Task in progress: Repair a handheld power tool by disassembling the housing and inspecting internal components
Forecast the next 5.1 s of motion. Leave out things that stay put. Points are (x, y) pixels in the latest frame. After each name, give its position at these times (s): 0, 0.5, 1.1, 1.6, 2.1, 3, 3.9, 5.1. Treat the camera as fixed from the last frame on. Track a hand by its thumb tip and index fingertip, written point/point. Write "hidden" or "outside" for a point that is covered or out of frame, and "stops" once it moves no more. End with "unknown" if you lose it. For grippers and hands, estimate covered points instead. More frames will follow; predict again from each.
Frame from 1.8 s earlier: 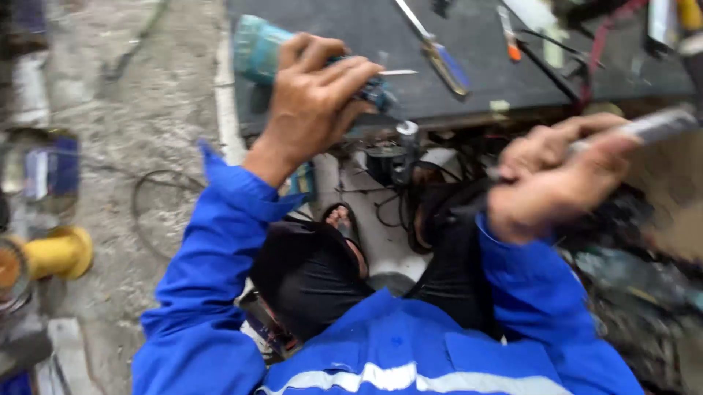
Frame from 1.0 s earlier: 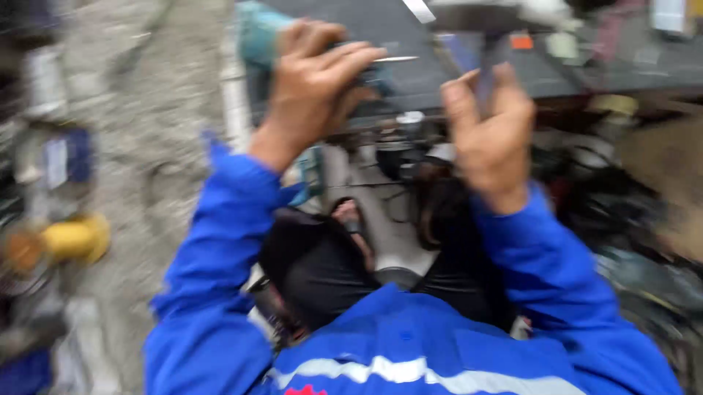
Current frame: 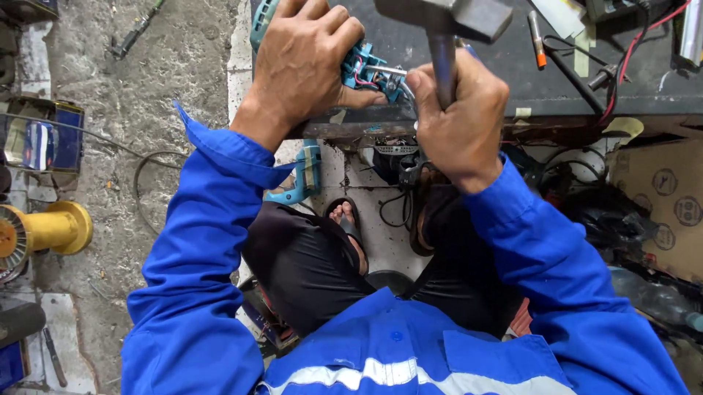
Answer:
steel hammer: (442, 46) (447, 38) (447, 29) (474, 22) (490, 18) stops
thin metal pin punch: (389, 70) (394, 67) (399, 64) (403, 62) (392, 62) (387, 63) (390, 63) (401, 56)
right hand: (416, 66)/(428, 82) (418, 58)/(436, 80) (423, 56)/(443, 73) (465, 33)/(482, 25) (396, 60)/(426, 69) (418, 58)/(416, 66) (406, 62)/(437, 71) (411, 58)/(445, 59)

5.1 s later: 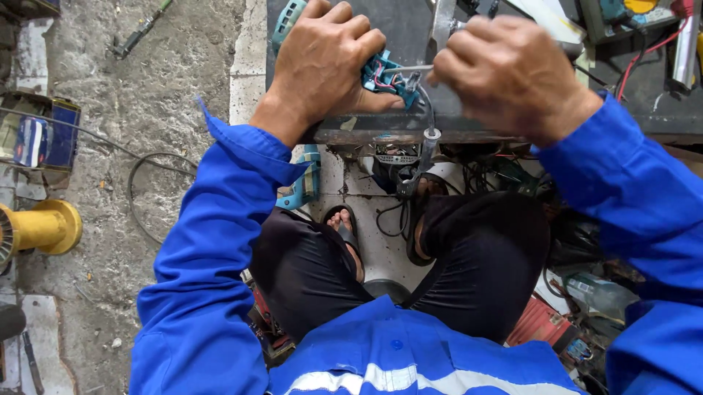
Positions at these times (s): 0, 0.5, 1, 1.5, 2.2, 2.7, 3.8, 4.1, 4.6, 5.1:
teal power tool motor housing: (344, 57) (341, 60) (341, 61) (342, 61) (344, 64) (342, 64) (338, 60) (334, 60) (339, 88) (427, 174)
thin metal pin punch: (411, 69) (405, 76) (399, 69) (392, 80) (400, 81) (401, 79) (418, 67) (407, 75) stops
left hand: (406, 113)/(367, 53) (408, 113)/(367, 54) (408, 114)/(370, 52) (407, 112)/(362, 58) (407, 114)/(370, 56) (408, 113)/(372, 56) (364, 83)/outside (307, 54)/(282, 43) (318, 104)/(296, 89) (437, 224)/(375, 217)
right hand: (421, 71)/(453, 74) (423, 71)/(454, 83) (439, 59)/(437, 66) (422, 83)/(436, 99) (427, 83)/(447, 96) (433, 84)/(444, 101) (432, 79)/(448, 85) (389, 105)/(417, 73) (402, 117)/(416, 79) (419, 131)/(426, 109)

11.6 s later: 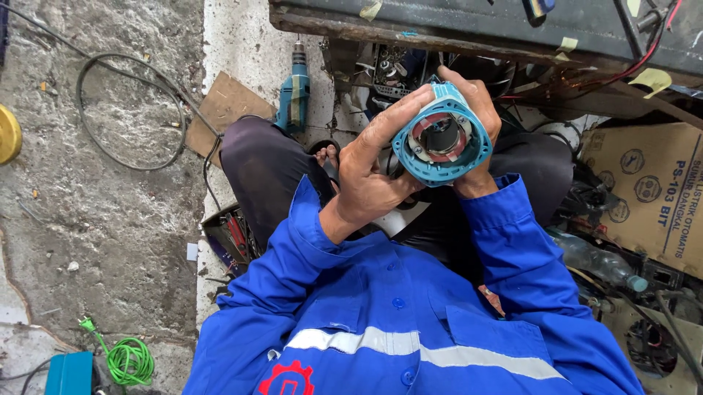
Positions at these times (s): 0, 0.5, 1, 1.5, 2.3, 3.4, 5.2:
teal power tool motor housing: (442, 137) (436, 93) (422, 24) (448, 31) (428, 13) outside hidden
open blue tin of hand tools: (230, 239) (230, 239) (230, 239) (230, 239) (245, 235) (251, 241) (177, 218)
left hand: (437, 166)/(416, 103) (445, 143)/(399, 50) (399, 22)/outside outside (234, 226)/(225, 238) (233, 244)/(231, 256) (138, 272)/(147, 263)
right hand: (438, 96)/(443, 72) (413, 119)/(441, 107) (428, 105)/(457, 81) (434, 87)/(461, 55) outside/(458, 7) (399, 5)/outside outside/(441, 15)

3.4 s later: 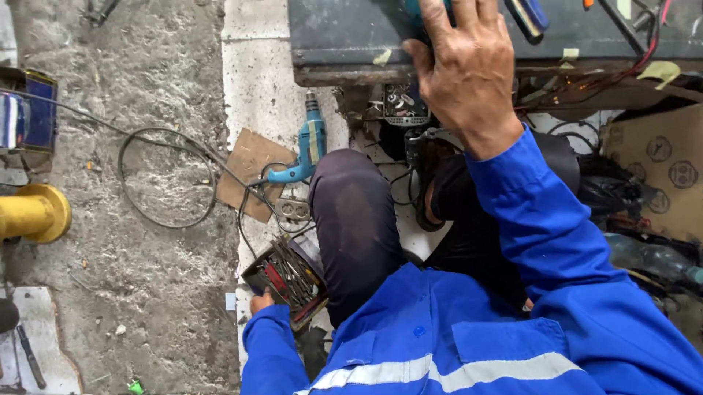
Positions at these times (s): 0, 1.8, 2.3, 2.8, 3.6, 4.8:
teal power tool motor housing: (431, 9) hidden hidden (366, 137) (366, 137) hidden
open blue tin of hand tools: (286, 281) (220, 264) (248, 249) (290, 223) (323, 195) (330, 188)
left hand: (269, 286)/(268, 298) (191, 320)/(198, 311) (155, 331)/(169, 275) (181, 321)/(198, 271) (261, 253)/(291, 225) (269, 244)/(284, 210)
right hand: (407, 44)/outside (420, 34)/(443, 45) unknown

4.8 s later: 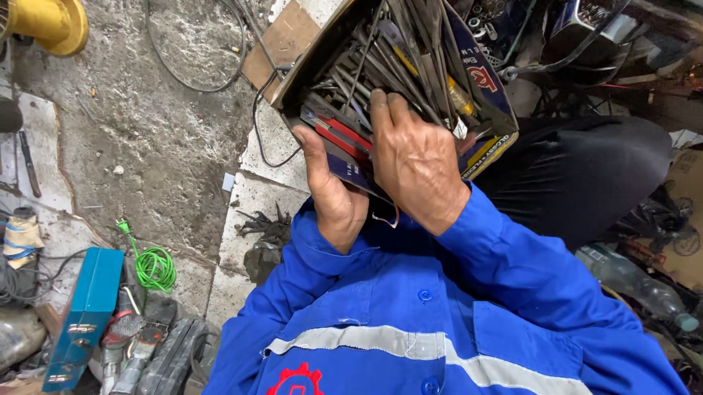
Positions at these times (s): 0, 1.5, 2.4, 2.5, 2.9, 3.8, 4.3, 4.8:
open blue tin of hand tools: (393, 90) (386, 104) (390, 104) stops
bunch of long metal files: (428, 57) (428, 63) (418, 43) (415, 40) (416, 46) (403, 34) (385, 47) (343, 63)
left hand: (302, 129)/(329, 98) (297, 136)/(335, 121) (296, 134)/(341, 118) (297, 134)/(344, 131) (297, 133)/(341, 128) (299, 135)/(337, 118) (297, 134)/(340, 122) (293, 136)/(337, 102)
right hand: (381, 135)/(376, 95) (409, 150)/(449, 85) (425, 90)/(446, 63) (431, 87)/(442, 68) (443, 84)/(447, 89) (413, 91)/(438, 47) (408, 86)/(424, 73) (386, 91)/(392, 52)

